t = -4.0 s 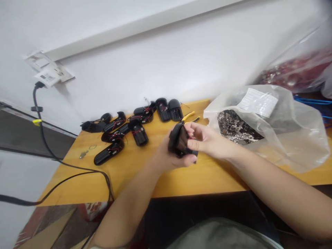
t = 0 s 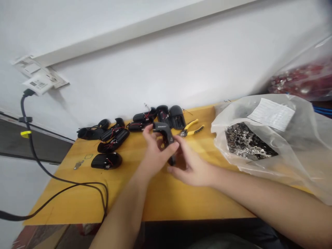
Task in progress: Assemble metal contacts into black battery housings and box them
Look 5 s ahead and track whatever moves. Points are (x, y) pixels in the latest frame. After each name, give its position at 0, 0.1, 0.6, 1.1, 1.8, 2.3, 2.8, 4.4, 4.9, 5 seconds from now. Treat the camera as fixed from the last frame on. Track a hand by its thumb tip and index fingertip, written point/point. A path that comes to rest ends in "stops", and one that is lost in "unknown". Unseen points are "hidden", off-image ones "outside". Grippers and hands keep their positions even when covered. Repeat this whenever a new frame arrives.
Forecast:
black battery housing with wires: (166, 139) (165, 141) (166, 159) (171, 162) (165, 144) (182, 146) (179, 169) (174, 154) stops
left hand: (175, 142)/(156, 127) (171, 140)/(158, 126) (167, 144)/(183, 146) (166, 143)/(182, 142) (153, 134)/(157, 129) (163, 149)/(162, 131) (188, 176)/(188, 158) unknown
right hand: (168, 168)/(169, 137) (165, 176)/(169, 135) (175, 156)/(174, 136) (175, 172)/(174, 130) (172, 170)/(178, 144) (186, 156)/(190, 143) (181, 175)/(178, 161) (173, 195)/(180, 153) (175, 191)/(180, 155) (175, 192)/(180, 155)

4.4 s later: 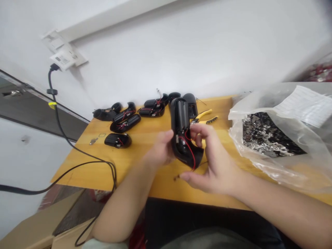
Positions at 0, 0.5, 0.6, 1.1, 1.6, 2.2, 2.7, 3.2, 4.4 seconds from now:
black battery housing with wires: (184, 134) (184, 136) (183, 136) (188, 133) (208, 143) (202, 145) (194, 142) stops
right hand: (179, 173)/(191, 133) (181, 170)/(191, 135) (181, 171)/(191, 135) (191, 174)/(198, 123) (209, 157)/(215, 119) (215, 168)/(210, 129) (196, 139)/(198, 149) (193, 145)/(199, 157) (194, 141)/(203, 153)

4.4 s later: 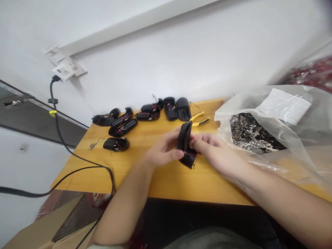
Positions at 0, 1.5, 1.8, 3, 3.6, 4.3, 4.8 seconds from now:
black battery housing with wires: (186, 144) (184, 156) (185, 157) (181, 143) (183, 151) (186, 155) (188, 166)
left hand: (185, 159)/(195, 140) (182, 194)/(194, 145) (181, 196)/(194, 149) (171, 144)/(191, 133) (176, 161)/(199, 146) (176, 187)/(199, 145) (186, 200)/(195, 147)
right hand: (184, 142)/(193, 152) (181, 158)/(187, 167) (179, 162)/(187, 172) (186, 152)/(188, 159) (188, 166)/(192, 169) (191, 165)/(194, 169) (189, 160)/(194, 170)

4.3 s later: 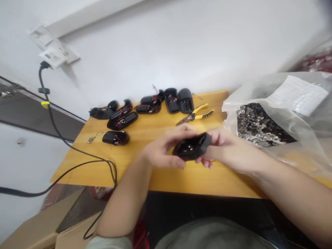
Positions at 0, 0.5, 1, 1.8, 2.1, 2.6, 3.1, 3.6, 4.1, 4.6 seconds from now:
black battery housing with wires: (192, 147) (194, 159) (189, 154) (192, 143) (195, 147) (193, 151) (199, 154) (200, 153) (198, 152) (197, 147)
left hand: (182, 181)/(207, 137) (193, 195)/(204, 138) (181, 198)/(196, 136) (192, 175)/(202, 133) (195, 180)/(208, 138) (190, 191)/(195, 132) (194, 190)/(206, 136) (197, 178)/(207, 136) (199, 165)/(207, 134) (201, 160)/(204, 130)
right hand: (197, 158)/(200, 162) (195, 153)/(200, 164) (193, 152)/(198, 163) (200, 145)/(207, 154) (196, 149)/(203, 157) (203, 149)/(208, 160) (205, 152)/(206, 160) (205, 151)/(212, 158) (204, 144)/(205, 155) (195, 136)/(203, 151)

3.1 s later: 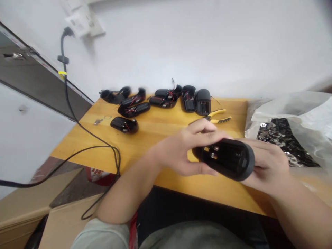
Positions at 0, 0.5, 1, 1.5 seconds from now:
black battery housing with wires: (224, 158) (223, 157) (222, 155) (220, 150)
left hand: (213, 194)/(244, 140) (216, 182)/(241, 141) (220, 169)/(243, 138) (220, 164)/(237, 133)
right hand: (227, 157)/(232, 165) (226, 155)/(236, 165) (229, 149)/(228, 160) (222, 139)/(223, 156)

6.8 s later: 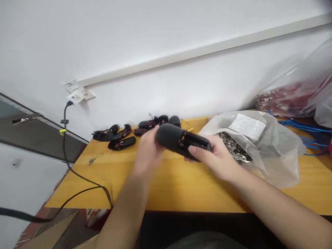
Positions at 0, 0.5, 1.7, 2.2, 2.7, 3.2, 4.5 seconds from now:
black battery housing with wires: (183, 142) (183, 139) (183, 151) (181, 151) (179, 151) (167, 139) (176, 150)
left hand: (161, 127)/(164, 131) (187, 153)/(185, 135) (185, 160)/(186, 148) (185, 159)/(184, 147) (185, 163)/(186, 146) (170, 145)/(174, 139) (183, 160)/(188, 145)
right hand: (187, 149)/(189, 157) (186, 138)/(188, 149) (184, 152)/(192, 155) (183, 152)/(187, 159) (182, 150)/(191, 159) (184, 152)/(187, 161) (184, 156)/(189, 164)

